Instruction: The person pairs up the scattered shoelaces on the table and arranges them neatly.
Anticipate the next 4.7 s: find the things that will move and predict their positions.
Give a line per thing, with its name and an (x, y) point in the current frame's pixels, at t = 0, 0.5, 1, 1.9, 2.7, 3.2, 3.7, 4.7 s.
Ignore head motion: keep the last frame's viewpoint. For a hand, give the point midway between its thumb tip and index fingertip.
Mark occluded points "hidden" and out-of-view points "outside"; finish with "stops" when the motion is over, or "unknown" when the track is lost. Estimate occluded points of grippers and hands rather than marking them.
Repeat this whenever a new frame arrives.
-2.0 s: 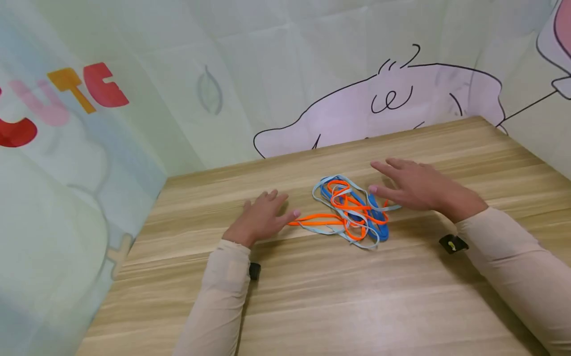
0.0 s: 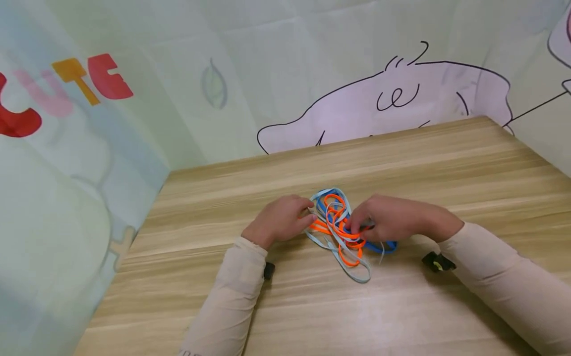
light blue shoelace: hidden hidden (318, 202) (320, 204) (318, 194) (324, 193) (330, 186) (340, 168)
left hand: (304, 212) (297, 220) (295, 218) (305, 208) (312, 194) (315, 193) (308, 189) (296, 181)
right hand: (346, 235) (353, 231) (348, 235) (344, 223) (319, 209) (321, 205) (329, 207) (360, 165)

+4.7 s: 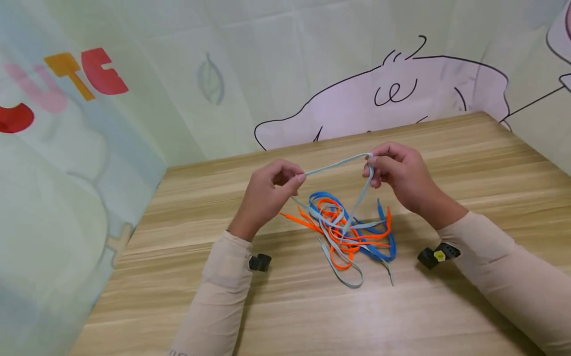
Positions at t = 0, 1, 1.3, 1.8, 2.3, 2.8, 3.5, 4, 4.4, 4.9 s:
light blue shoelace: (337, 164) (332, 165) (331, 161) (330, 157) (330, 155) (330, 153) (330, 155) (328, 157) stops
left hand: (293, 177) (272, 169) (268, 166) (260, 163) (251, 161) (247, 161) (239, 163) (231, 166) (225, 167) (223, 169)
right hand: (357, 161) (369, 151) (371, 154) (377, 147) (385, 142) (391, 140) (399, 138) (399, 142) (402, 145) (408, 146)

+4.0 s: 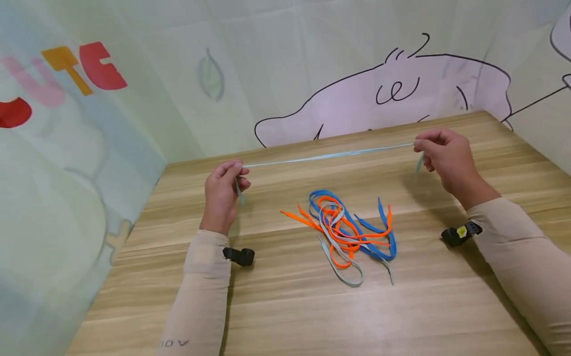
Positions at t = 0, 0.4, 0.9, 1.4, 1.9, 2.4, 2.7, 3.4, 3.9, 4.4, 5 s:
light blue shoelace: (330, 155) (329, 155) (329, 158) (331, 161) (333, 178) (335, 177) (336, 173) stops
left hand: (232, 163) (226, 165) (224, 167) (222, 168) (223, 170) (226, 170) (224, 169) (219, 173) stops
right hand: (401, 141) (404, 144) (410, 145) (416, 146) (420, 148) (421, 148) (417, 148) (415, 149) (420, 147) stops

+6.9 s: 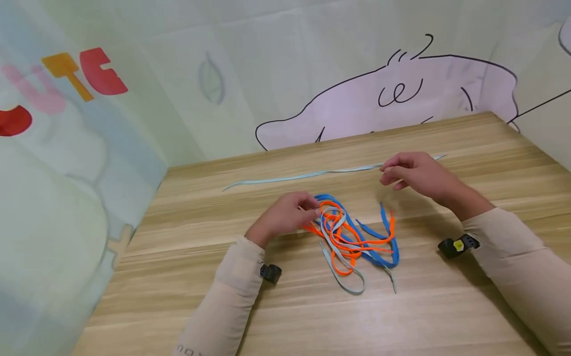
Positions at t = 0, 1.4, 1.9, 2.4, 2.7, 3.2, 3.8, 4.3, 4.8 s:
light blue shoelace: (333, 235) (334, 218) (331, 209) (336, 199) (339, 193) (340, 193) (345, 180) (354, 170) (357, 166)
left hand: (310, 211) (320, 208) (321, 200) (314, 193) (311, 192) (313, 198) (311, 204) (303, 204) (295, 199)
right hand: (371, 170) (334, 204) (325, 211) (337, 220) (343, 208) (344, 202) (356, 168) (381, 151) (393, 147)

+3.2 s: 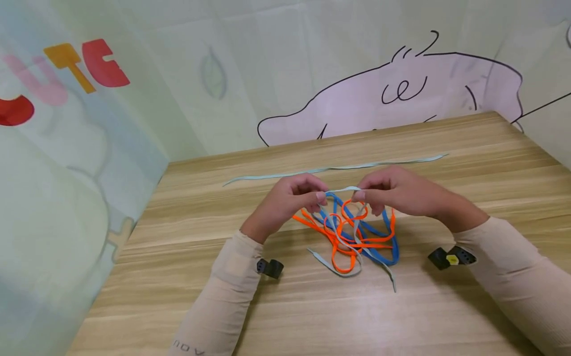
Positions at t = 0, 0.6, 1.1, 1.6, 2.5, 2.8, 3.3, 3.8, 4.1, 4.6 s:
light blue shoelace: (342, 190) (346, 177) (356, 168) (359, 163) (349, 152) (350, 151) (352, 149) (353, 147) (352, 150) (351, 153)
left hand: (315, 194) (312, 200) (305, 201) (297, 196) (272, 172) (269, 171) (265, 175) (255, 175) (252, 175) (250, 170)
right hand: (346, 199) (358, 165) (385, 148) (396, 144) (404, 138) (404, 138) (411, 132) (421, 127) (424, 128) (427, 134)

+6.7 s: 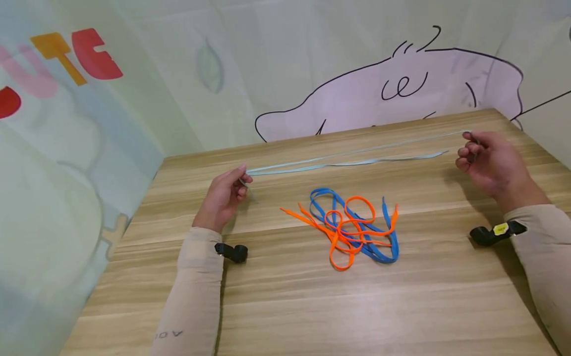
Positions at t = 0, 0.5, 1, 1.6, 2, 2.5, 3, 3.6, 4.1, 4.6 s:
light blue shoelace: (355, 151) (349, 153) (323, 186) (324, 187) (323, 187) (328, 185) (329, 168) (337, 152) (335, 161) (334, 165)
left hand: (237, 172) (222, 169) (215, 165) (219, 166) (222, 163) (220, 160) (222, 157) (225, 158) (223, 161) (217, 161)
right hand: (454, 136) (454, 138) (450, 140) (411, 156) (407, 162) (414, 148) (427, 136) (439, 138) (436, 141) (434, 144)

